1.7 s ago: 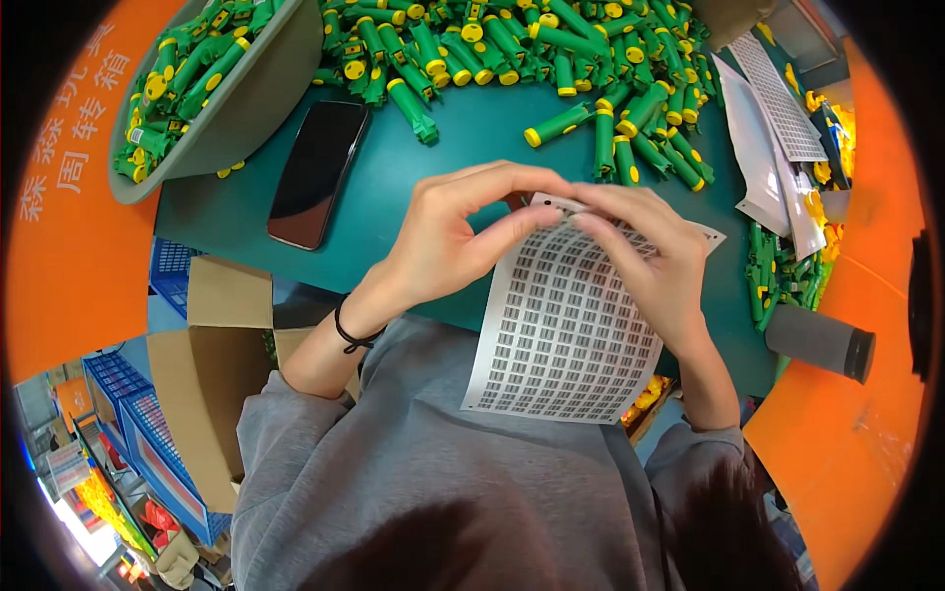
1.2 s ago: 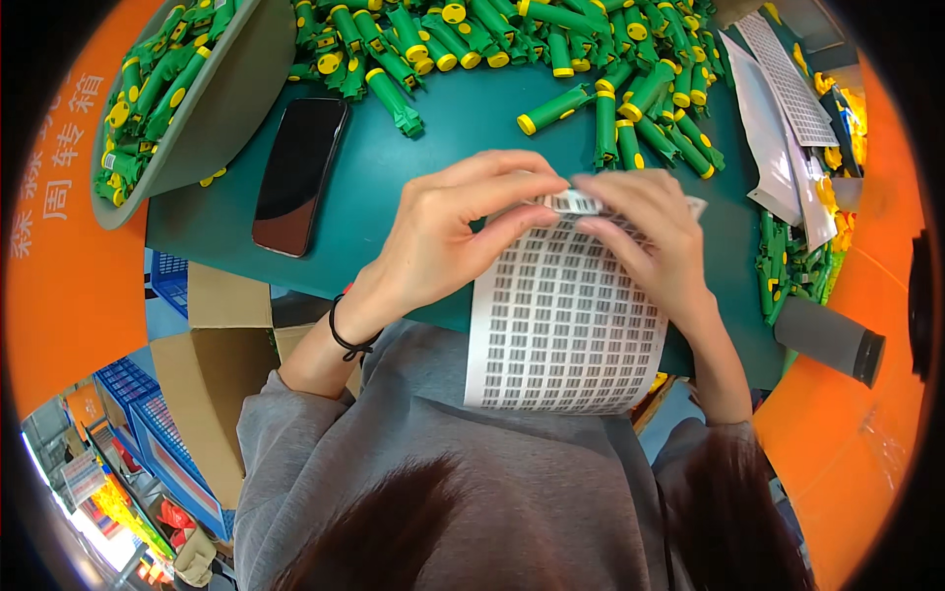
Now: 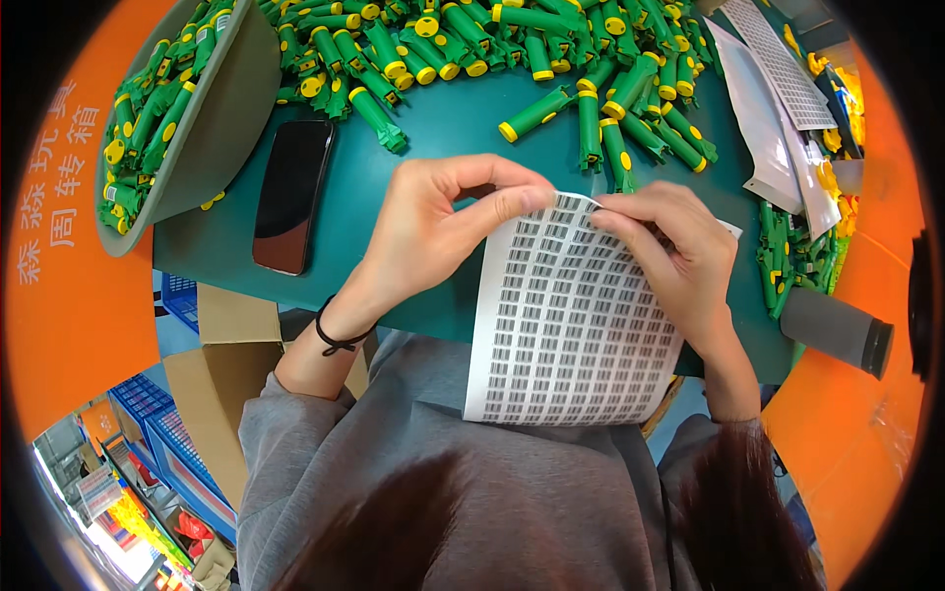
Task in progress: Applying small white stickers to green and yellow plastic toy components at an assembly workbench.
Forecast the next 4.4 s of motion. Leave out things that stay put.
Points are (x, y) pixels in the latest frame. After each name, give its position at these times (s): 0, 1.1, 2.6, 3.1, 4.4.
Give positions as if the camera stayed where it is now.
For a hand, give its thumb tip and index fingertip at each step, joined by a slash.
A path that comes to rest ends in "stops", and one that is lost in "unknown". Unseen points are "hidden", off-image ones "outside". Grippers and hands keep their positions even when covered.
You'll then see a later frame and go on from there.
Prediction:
left hand: (540, 202)/(547, 189) (613, 209)/(614, 190) (639, 224)/(659, 212) (645, 232)/(669, 220) (663, 235)/(693, 209)
right hand: (603, 224)/(605, 202) (678, 227)/(679, 186) (685, 251)/(691, 224) (687, 258)/(690, 230) (694, 257)/(717, 212)

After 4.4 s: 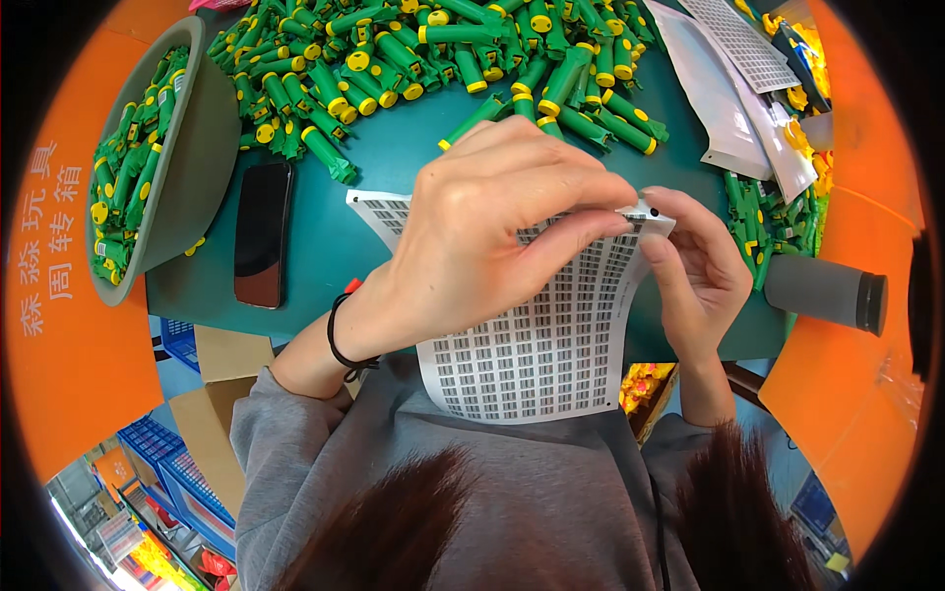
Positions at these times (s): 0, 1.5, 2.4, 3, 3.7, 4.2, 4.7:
white barcode sticker sheet: (529, 310) (541, 318) (535, 324) (537, 323) (538, 318) (538, 310) (547, 277)
left hand: (597, 224)/(620, 192) (491, 220)/(498, 192) (465, 232)/(474, 208) (450, 246)/(472, 222) (455, 227)/(465, 209) (454, 224)/(462, 208) (495, 239)/(486, 219)
right hand: (640, 240)/(655, 190) (545, 215)/(537, 192) (521, 216)/(516, 207) (516, 217)/(515, 209) (518, 212)/(515, 202) (510, 206)/(508, 195) (531, 137)/(551, 115)

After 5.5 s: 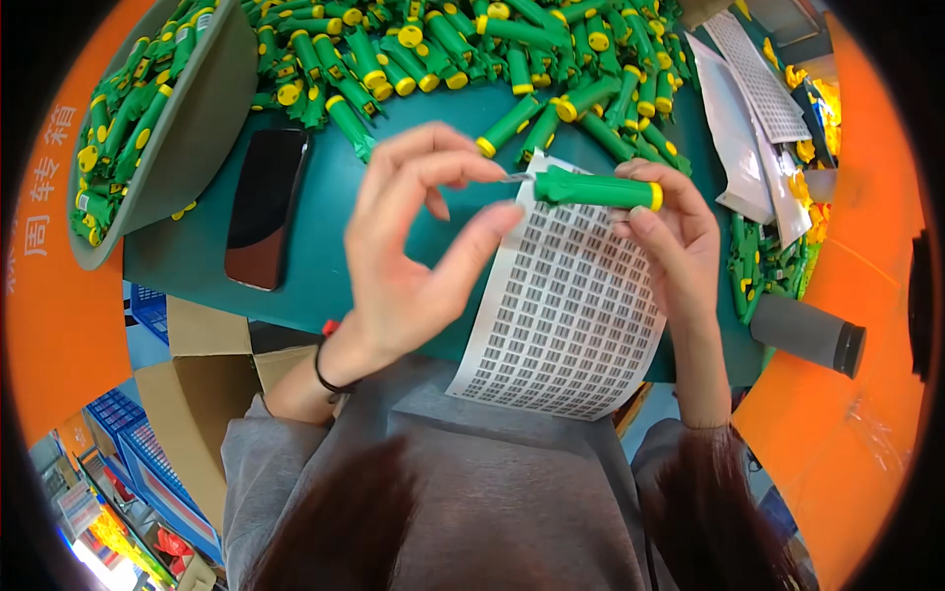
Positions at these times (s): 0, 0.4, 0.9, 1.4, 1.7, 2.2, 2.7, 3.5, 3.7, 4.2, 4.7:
green toy tube with yellow cap: (596, 189) (595, 209) (600, 213) (595, 211) (593, 216) (577, 214) hidden hidden hidden hidden hidden
small white barcode sticker: (517, 177) (626, 220) (625, 222) (625, 219) (625, 224) hidden hidden hidden hidden hidden hidden
left hand: (507, 219)/(496, 166) (597, 214)/(597, 201) (604, 216)/(600, 201) (602, 211)/(599, 198) (601, 216)/(597, 201) (609, 211)/(580, 220) (102, 70)/(111, 75) (536, 206)/(539, 183) (529, 207)/(536, 186) stops
right hand: (630, 213)/(628, 165) (615, 242)/(624, 194) (612, 245)/(622, 193) (613, 241)/(623, 191) (613, 245)/(623, 194) (602, 242)/(612, 186) (616, 214)/(627, 183) (589, 213)/(585, 207) stops

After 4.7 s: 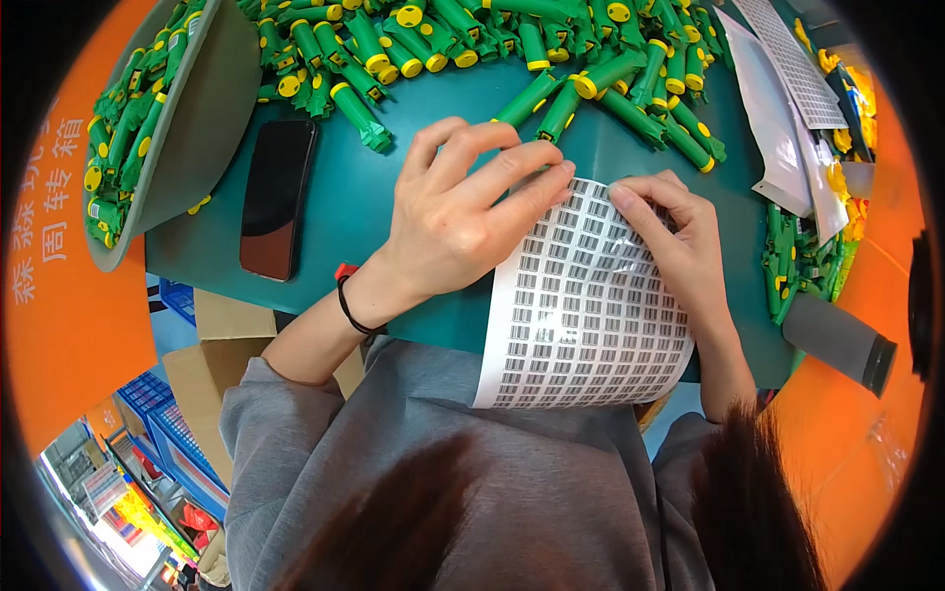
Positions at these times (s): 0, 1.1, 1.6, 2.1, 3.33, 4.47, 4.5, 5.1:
white barcode sticker sheet: (586, 298) (578, 301) (582, 296) (575, 282) (581, 296) stops
green toy tube with yellow cap: (610, 74) (610, 74) (610, 74) (610, 74) (586, 201) stops
small white barcode sticker: hidden hidden hidden hidden (599, 119) (626, 203) (625, 202) (619, 198)
left hand: (541, 194)/(553, 172) (542, 183)/(549, 170) (539, 168)/(543, 153) (540, 166)/(535, 138) (588, 220)/(575, 114) (597, 205)/(594, 188) (598, 206)/(594, 188) (627, 185)/(603, 197)
right hand: (615, 199)/(612, 194) (610, 206)/(610, 198) (604, 198)/(605, 175) (585, 186)/(594, 173) (623, 226)/(628, 177) stops

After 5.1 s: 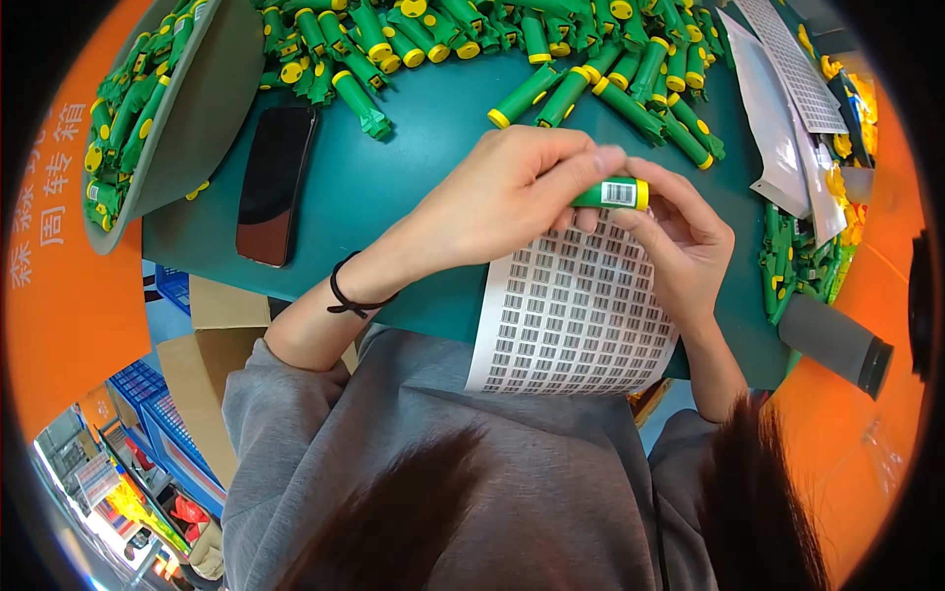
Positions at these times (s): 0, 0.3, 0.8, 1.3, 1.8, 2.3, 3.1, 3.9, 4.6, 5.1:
white barcode sticker sheet: (576, 288) (576, 279) (568, 302) (586, 296) (580, 294) (581, 307) (568, 307) (578, 295) stops
green toy tube with yellow cap: (591, 192) (534, 109) hidden hidden hidden hidden hidden hidden hidden hidden
green toy tube with yellow cap: (684, 140) (684, 140) (684, 140) (684, 140) (684, 140) (684, 140) (684, 140) (682, 138) (609, 193) (611, 192)
small white barcode sticker: (619, 194) (559, 108) hidden hidden hidden hidden hidden hidden hidden hidden
small white barcode sticker: hidden hidden hidden hidden hidden hidden (600, 199) (574, 171) (647, 205) (647, 201)
left hand: (627, 179)/(602, 192) (520, 77)/(521, 92) (533, 171)/(546, 130) (560, 199)/(570, 166) (567, 204)/(577, 170) (566, 197)/(592, 168) (571, 209)/(586, 180) (558, 179)/(553, 162) (621, 202)/(619, 185) (620, 197)/(616, 182)
right hand: (615, 222)/(625, 166) (642, 204)/(653, 152) (637, 201)/(631, 184) (657, 194)/(648, 189) (656, 197)/(649, 186) (616, 212)/(605, 201) (612, 214)/(600, 192) (706, 169)/(715, 145) (643, 221)/(653, 169) (644, 222)/(654, 169)

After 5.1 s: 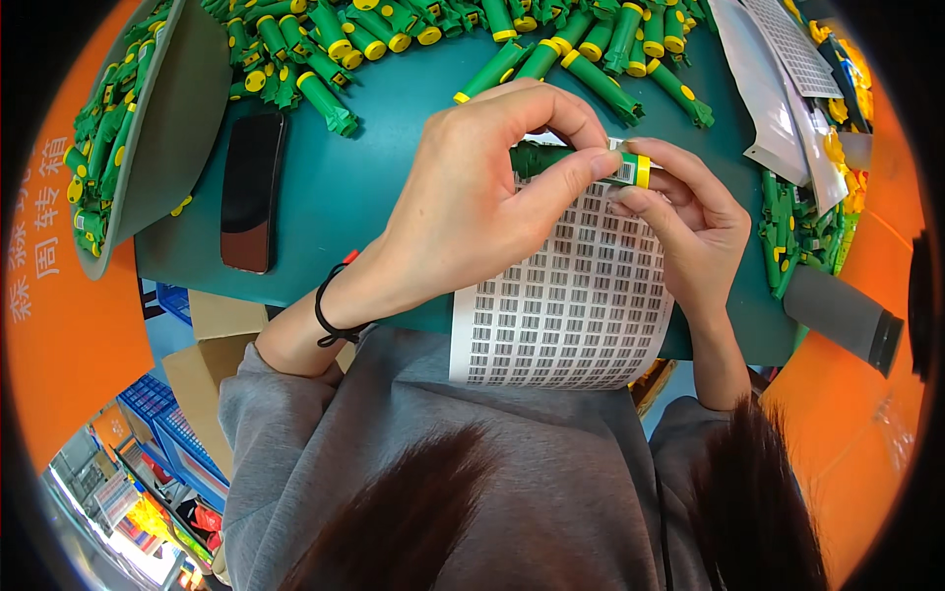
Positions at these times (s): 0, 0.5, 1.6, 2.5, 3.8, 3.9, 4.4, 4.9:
green toy tube with yellow cap: (679, 92) (679, 92) (679, 92) (681, 110) (590, 160) (592, 160) (589, 164) (586, 167)
small white barcode sticker: hidden hidden hidden (587, 6) (635, 168) (636, 168) (630, 170) hidden
left hand: (594, 168)/(589, 153) (608, 158)/(595, 145) (551, 171)/(561, 147) (608, 156)/(572, 31) (608, 166)/(605, 147) (606, 165)/(602, 147) (604, 168)/(598, 145) (626, 158)/(609, 178)
right hand: (627, 195)/(633, 137) (625, 198)/(630, 143) (641, 168)/(635, 165) (679, 138)/(662, 85) (617, 197)/(631, 136) (617, 197)/(630, 135) (616, 200)/(623, 139) (612, 198)/(613, 141)

